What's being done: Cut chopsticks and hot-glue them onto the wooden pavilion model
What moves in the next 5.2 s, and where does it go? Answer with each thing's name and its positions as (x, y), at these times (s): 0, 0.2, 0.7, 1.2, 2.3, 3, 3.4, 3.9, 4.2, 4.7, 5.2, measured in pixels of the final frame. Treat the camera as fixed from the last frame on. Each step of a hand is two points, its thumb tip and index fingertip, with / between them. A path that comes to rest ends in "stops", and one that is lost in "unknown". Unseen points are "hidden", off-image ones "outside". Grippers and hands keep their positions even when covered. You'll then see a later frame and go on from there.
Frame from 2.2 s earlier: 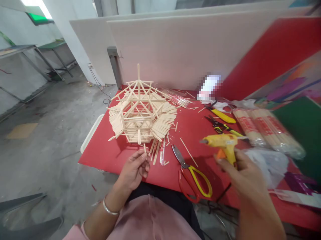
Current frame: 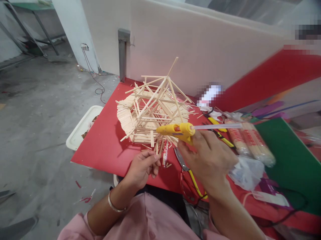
yellow hot glue gun: (181, 131) (181, 131) (181, 131) (182, 137) (209, 151) (212, 153) (213, 154) (211, 155) (211, 155) (216, 154) (177, 133)
short chopstick piece: (157, 149) (157, 149) (157, 149) (157, 150) (157, 143) (154, 137) stops
left hand: (159, 154)/(155, 158) (160, 154)/(155, 158) (160, 154)/(155, 158) (160, 154)/(155, 158) (164, 150)/(151, 145) (162, 142)/(149, 141) (162, 142)/(148, 142) (164, 142)/(150, 142) (164, 143)/(151, 141) stops
right hand: (186, 139)/(187, 129) (186, 139)/(189, 129) (186, 139)/(188, 131) (186, 144)/(191, 137) (203, 156)/(214, 158) (207, 158)/(219, 162) (207, 159)/(221, 163) (207, 161)/(219, 163) (207, 160)/(219, 161) (207, 157)/(219, 158) (186, 139)/(189, 129)

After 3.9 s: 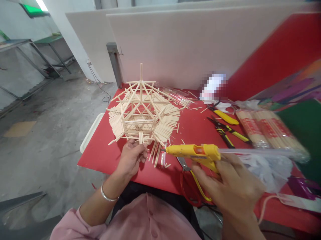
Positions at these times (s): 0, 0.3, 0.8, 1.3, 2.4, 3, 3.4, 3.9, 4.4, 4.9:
yellow hot glue gun: (200, 153) (199, 153) (202, 151) (158, 133) (155, 133) (181, 138) (227, 155) (222, 161) (216, 157) (215, 153)
short chopstick piece: hidden hidden hidden hidden hidden hidden hidden hidden (146, 158) (156, 168)
left hand: (149, 143)/(139, 143) (150, 143)/(140, 142) (151, 143)/(140, 144) (149, 142)/(142, 143) (148, 142)/(142, 144) (144, 142)/(147, 147) (137, 151)/(140, 156) (143, 158)/(142, 159) (149, 159)/(148, 159) (165, 167)/(158, 168)
right hand: (196, 159)/(207, 161) (196, 158)/(207, 159) (194, 155)/(205, 156) (168, 138)/(169, 128) (162, 138)/(165, 128) (183, 147)/(189, 138) (212, 161)/(234, 176) (212, 168)/(221, 170) (209, 163)/(215, 162) (214, 161)/(218, 155)

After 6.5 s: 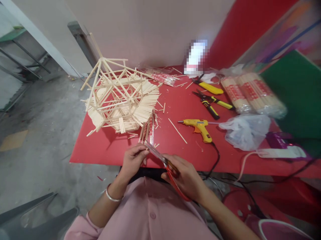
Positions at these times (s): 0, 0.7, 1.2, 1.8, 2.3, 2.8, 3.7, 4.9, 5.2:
yellow hot glue gun: (199, 126) (199, 126) (198, 125) (210, 124) (148, 111) (139, 110) (141, 111) (144, 116) (143, 119)
scissors with red and yellow handles: (165, 161) (174, 154) (173, 149) stops
short chopstick piece: (145, 150) (142, 149) (138, 142) (131, 139) (128, 136) (124, 130) (127, 130) (128, 132) (130, 135)
left hand: (148, 150)/(149, 152) (143, 144)/(144, 147) (142, 145)/(140, 144) (133, 144)/(133, 147) (130, 143)/(130, 138) (126, 133)/(128, 134) (128, 135)/(129, 135) (130, 137)/(130, 137) (132, 139)/(133, 136)
right hand: (161, 171)/(160, 156) (168, 158)/(173, 146) (195, 139)/(198, 133) (208, 137)/(212, 135) (150, 119)/(155, 112) (147, 115)/(147, 108) (148, 114)/(148, 109) (149, 118)/(150, 115) (151, 121)/(149, 116)

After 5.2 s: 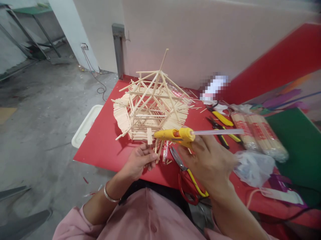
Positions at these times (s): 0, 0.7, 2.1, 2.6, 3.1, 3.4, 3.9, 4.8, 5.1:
yellow hot glue gun: (180, 136) (200, 140) (208, 146) (184, 133) (179, 131) (180, 131) (181, 131) (182, 131) (186, 133)
short chopstick piece: (155, 147) (153, 137) stops
left hand: (161, 153)/(155, 148) (161, 145)/(151, 141) (160, 141)/(144, 138) (155, 141)/(155, 145) (159, 143)/(157, 147) (151, 138)/(157, 146) (156, 141)/(155, 146) (157, 142)/(155, 146) (146, 135)/(156, 146)
right hand: (185, 140)/(186, 135) (194, 144)/(203, 148) (201, 149)/(211, 149) (184, 138)/(190, 132) (183, 136)/(187, 130) (183, 138)/(187, 132) (184, 137)/(188, 132) (184, 138)/(188, 132) (186, 140)/(192, 136)

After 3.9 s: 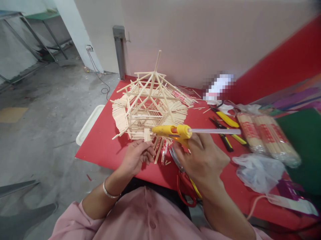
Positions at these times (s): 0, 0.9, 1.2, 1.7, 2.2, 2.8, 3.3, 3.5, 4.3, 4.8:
yellow hot glue gun: (177, 132) (178, 132) (182, 134) (252, 165) (234, 160) (219, 155) stops
scissors with red and yellow handles: (182, 169) (182, 169) (182, 169) (182, 169) (182, 169) (182, 170) (186, 170) (190, 178) (177, 179) (175, 177)
short chopstick piece: hidden hidden hidden hidden hidden hidden hidden (154, 160) (163, 165) (160, 164)
left hand: (152, 141)/(152, 146) (153, 142)/(152, 146) (142, 135)/(153, 146) (141, 152)/(140, 153) (143, 147)/(143, 144) (142, 145)/(143, 142) (145, 148)/(145, 148) (157, 158)/(158, 158) (164, 166)/(170, 171) (161, 165)/(167, 171)
right hand: (180, 138)/(184, 132) (181, 139)/(185, 133) (182, 141)/(189, 137) (231, 168)/(248, 168) unknown

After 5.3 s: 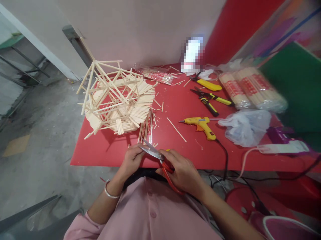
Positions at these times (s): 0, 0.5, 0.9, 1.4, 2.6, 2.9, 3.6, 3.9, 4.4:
yellow hot glue gun: (202, 124) (202, 124) (202, 124) (202, 124) (202, 124) (202, 124) (200, 123) (223, 123) (150, 111)
scissors with red and yellow handles: (162, 158) (162, 159) (161, 158) (162, 159) (167, 150) (171, 141) (167, 142) stops
short chopstick piece: (143, 149) (143, 150) (142, 150) (143, 151) (145, 149) (140, 144) (137, 147) (129, 145) (130, 139)
left hand: (145, 149)/(151, 155) (145, 150)/(150, 156) (144, 150)/(148, 157) (145, 152)/(149, 158) (146, 147)/(148, 151) (140, 143)/(143, 144) (137, 151)/(136, 147) (129, 146)/(131, 151) (129, 144)/(131, 146)
right hand: (158, 167)/(159, 153) (157, 169)/(159, 155) (157, 168)/(159, 154) (158, 170)/(160, 156) (161, 157)/(164, 146) (170, 148)/(173, 139) (202, 128)/(206, 128) (214, 130)/(217, 130) (147, 120)/(155, 113)

